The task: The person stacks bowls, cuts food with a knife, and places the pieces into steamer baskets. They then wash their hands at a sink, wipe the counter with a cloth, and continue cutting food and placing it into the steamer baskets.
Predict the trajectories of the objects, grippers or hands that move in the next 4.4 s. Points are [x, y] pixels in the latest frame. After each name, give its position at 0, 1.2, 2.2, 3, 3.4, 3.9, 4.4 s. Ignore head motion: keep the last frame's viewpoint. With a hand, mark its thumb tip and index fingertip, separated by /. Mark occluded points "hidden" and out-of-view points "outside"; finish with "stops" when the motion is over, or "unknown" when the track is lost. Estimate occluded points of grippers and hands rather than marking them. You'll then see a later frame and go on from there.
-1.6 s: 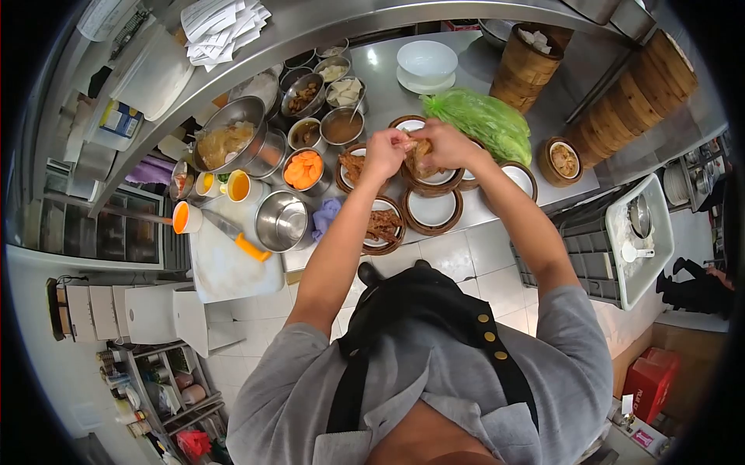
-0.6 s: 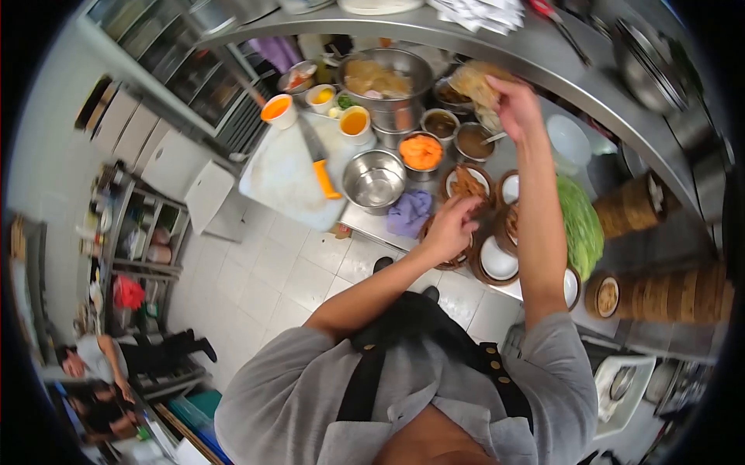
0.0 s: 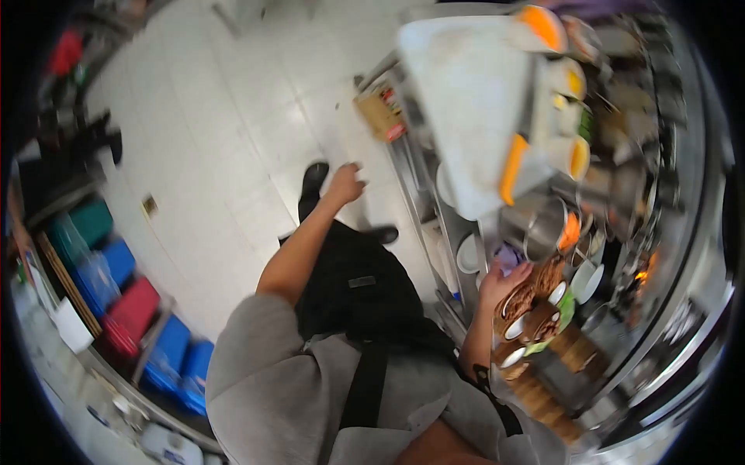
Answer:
clear plastic bag of chicken feet: hidden [394, 174] [494, 143] [488, 112] [468, 96] [532, 361] [517, 361]
knife with orange handle: [520, 137] [520, 137] [471, 150] [503, 168] stops
left hand: [365, 182]/[360, 167] [386, 157]/[388, 137] [513, 120]/[517, 118] [473, 74]/[471, 62] [477, 77]/[465, 71] [533, 348]/[536, 342] [520, 353]/[527, 346]
right hand: [500, 256]/[526, 255] [503, 176]/[530, 163] [481, 178]/[486, 162] [502, 164]/[520, 154] [484, 119]/[494, 115] [542, 372]/[542, 373] [511, 372]/[516, 370]

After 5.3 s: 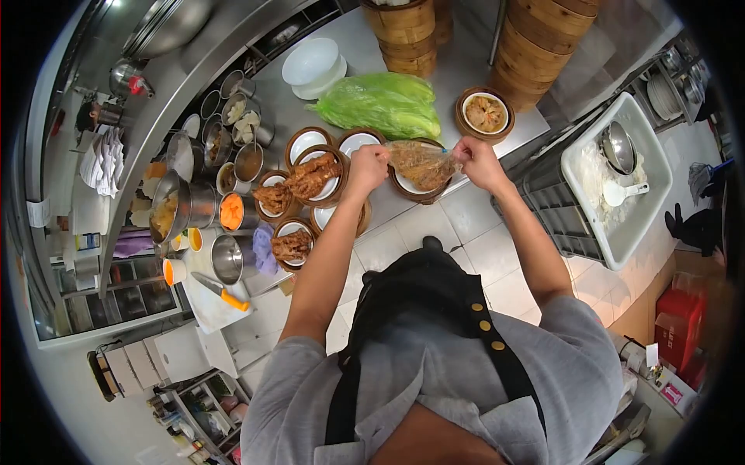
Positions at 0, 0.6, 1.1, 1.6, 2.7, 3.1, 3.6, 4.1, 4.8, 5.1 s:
clear plastic bag of chicken feet: [420, 164] [418, 169] [414, 169] [392, 159] hidden hidden hidden hidden hidden hidden
clear plastic bag of chicken feet: hidden hidden hidden hidden hidden hidden hidden [219, 339] [206, 314] [206, 319]
knife with orange handle: [222, 293] [222, 293] [222, 293] [222, 293] [222, 293] [222, 293] [222, 293] [222, 293] [223, 293] [228, 308]
left hand: [388, 154]/[388, 155] [398, 152]/[401, 149] [397, 160]/[391, 154] [385, 161]/[387, 152] [183, 340]/[183, 347] [263, 309]/[262, 310] [234, 279]/[229, 277] [226, 338]/[216, 331] [199, 312]/[195, 309] [193, 311]/[191, 310]
right hand: [457, 151]/[457, 150] [437, 158]/[435, 156] [394, 138]/[393, 136] [421, 171]/[404, 143] [264, 286]/[252, 275] [267, 255]/[256, 242] [270, 268]/[261, 256] [234, 312]/[224, 302] [220, 304]/[217, 292] [218, 315]/[220, 306]

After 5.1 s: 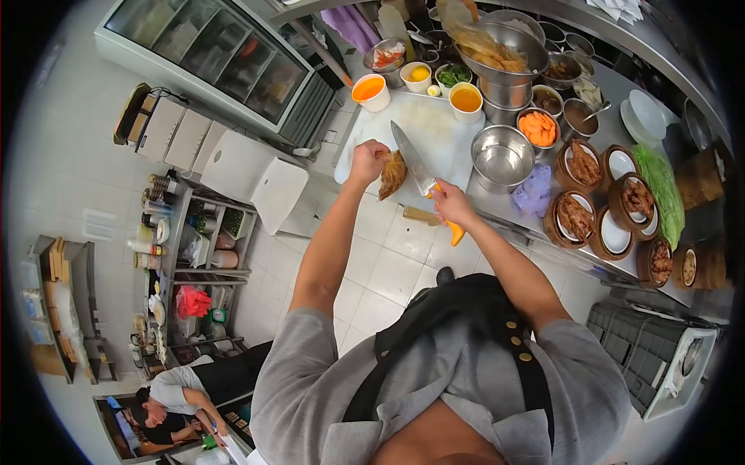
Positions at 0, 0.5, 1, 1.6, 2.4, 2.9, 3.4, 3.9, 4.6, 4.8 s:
clear plastic bag of chicken feet: [392, 173] [390, 165] [380, 167] [460, 190] [594, 266] [593, 262] [587, 242] [590, 229] [593, 228] [599, 217]
knife with orange handle: [431, 189] [412, 175] [437, 156] [416, 142] stops
bamboo steamer basket with white dish: [633, 200] [633, 200] [633, 200] [633, 200] [634, 201] [647, 154] [628, 124] [629, 126] stops
left hand: [386, 151]/[386, 147] [383, 145]/[388, 143] [351, 155]/[353, 152] [443, 160]/[444, 142] [582, 259]/[593, 241] [578, 254]/[585, 234] [572, 236]/[573, 215] [576, 223]/[575, 202] [578, 222]/[575, 204] [586, 212]/[583, 196]
right hand: [430, 187]/[430, 180] [411, 180]/[409, 174] [432, 175]/[426, 152] [467, 213]/[482, 193] [652, 202]/[649, 206] [659, 157]/[660, 169] [639, 127]/[638, 135] [641, 129]/[642, 137] [626, 114]/[619, 110] [626, 118]/[619, 114]

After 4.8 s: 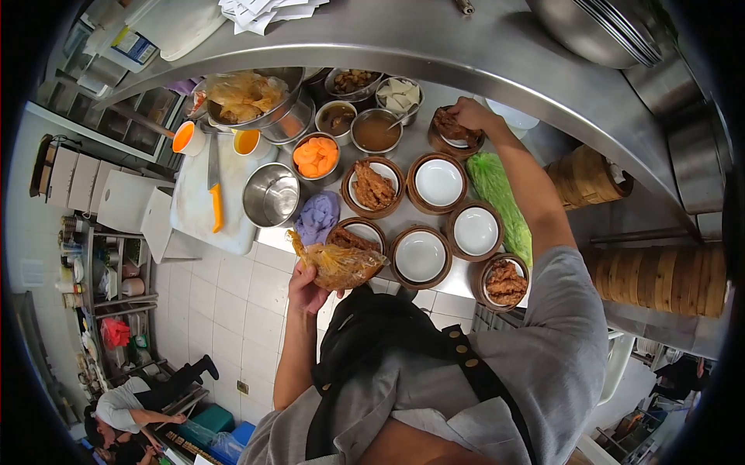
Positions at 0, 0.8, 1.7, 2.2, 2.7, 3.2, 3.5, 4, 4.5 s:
clear plastic bag of chicken feet: [341, 265] [439, 178] [441, 182] [441, 179] [442, 178] [437, 177] [435, 186] [426, 182] [423, 181]
left hand: [309, 265]/[322, 242] [422, 175]/[416, 167] [419, 168]/[415, 169] [416, 163]/[415, 164] [419, 154]/[418, 156] [420, 173]/[419, 164] [424, 183]/[422, 181] [421, 181]/[415, 167] [412, 170]/[411, 165]
right hand: [454, 117]/[446, 113] [459, 186]/[460, 178] [470, 177]/[468, 177] [461, 161]/[461, 162] [468, 176]/[468, 172] [439, 159]/[438, 156] [439, 188]/[439, 180] [434, 201]/[435, 194] [450, 194]/[462, 181]

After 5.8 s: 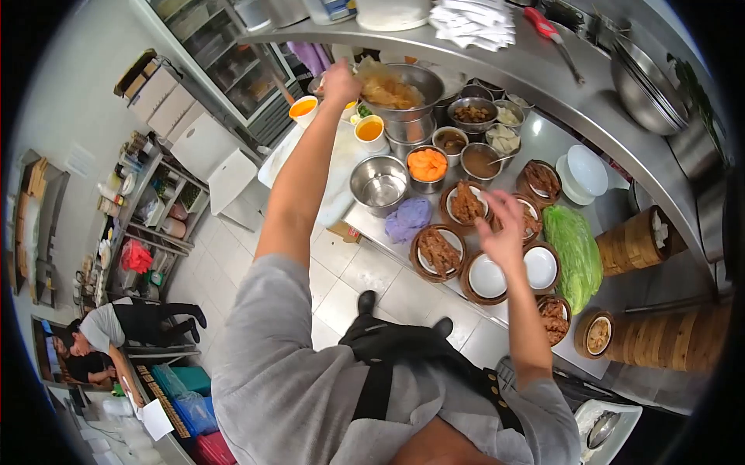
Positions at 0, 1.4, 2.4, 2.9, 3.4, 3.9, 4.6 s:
clear plastic bag of chicken feet: hidden hidden [410, 288] [312, 226] [297, 175] [290, 170] [287, 169]
knife with orange handle: [321, 160] [321, 160] [321, 160] [321, 160] [321, 160] [322, 178] [312, 221]
purple cloth: [409, 219] [393, 228] [412, 211] [380, 233] [397, 224] stops
left hand: [357, 75]/[348, 62] [329, 183]/[328, 177] [387, 297]/[401, 293] [307, 233]/[324, 222] [289, 174]/[291, 167] [284, 149]/[289, 149] [292, 153]/[293, 152]
right hand: [481, 217]/[481, 191] [393, 218]/[406, 211] [409, 206]/[422, 197] [388, 220]/[401, 218] [317, 185]/[326, 166] [316, 191]/[326, 182] [305, 225]/[307, 216]

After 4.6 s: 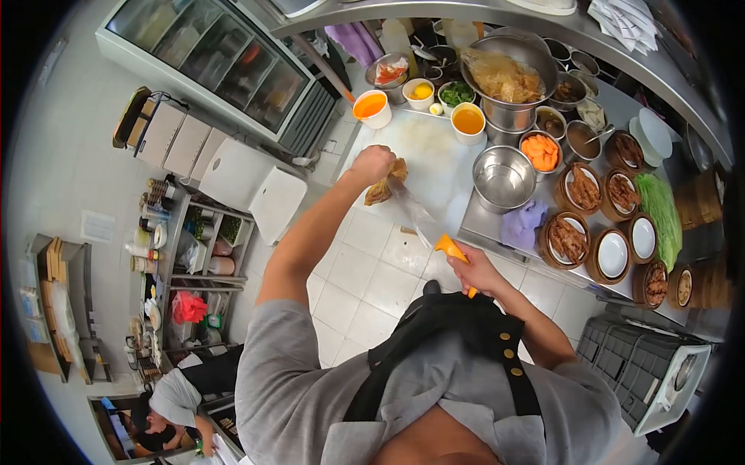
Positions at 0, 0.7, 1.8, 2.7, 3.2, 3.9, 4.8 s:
clear plastic bag of chicken feet: [385, 184] [369, 173] [656, 243] [648, 235] [647, 233] [651, 223] [643, 230]
knife with orange handle: [442, 242] [434, 170] stops
left hand: [386, 162]/[388, 162] [348, 160]/[350, 157] [654, 221]/[653, 217] [641, 215]/[637, 223] [631, 220]/[631, 222] [639, 221]/[638, 218] [640, 220]/[635, 214]
right hand: [447, 251]/[440, 239] [393, 189]/[387, 161] [658, 256]/[656, 253] [659, 239]/[659, 240] [665, 238]/[664, 235] [660, 220]/[660, 207] [651, 245]/[655, 227]

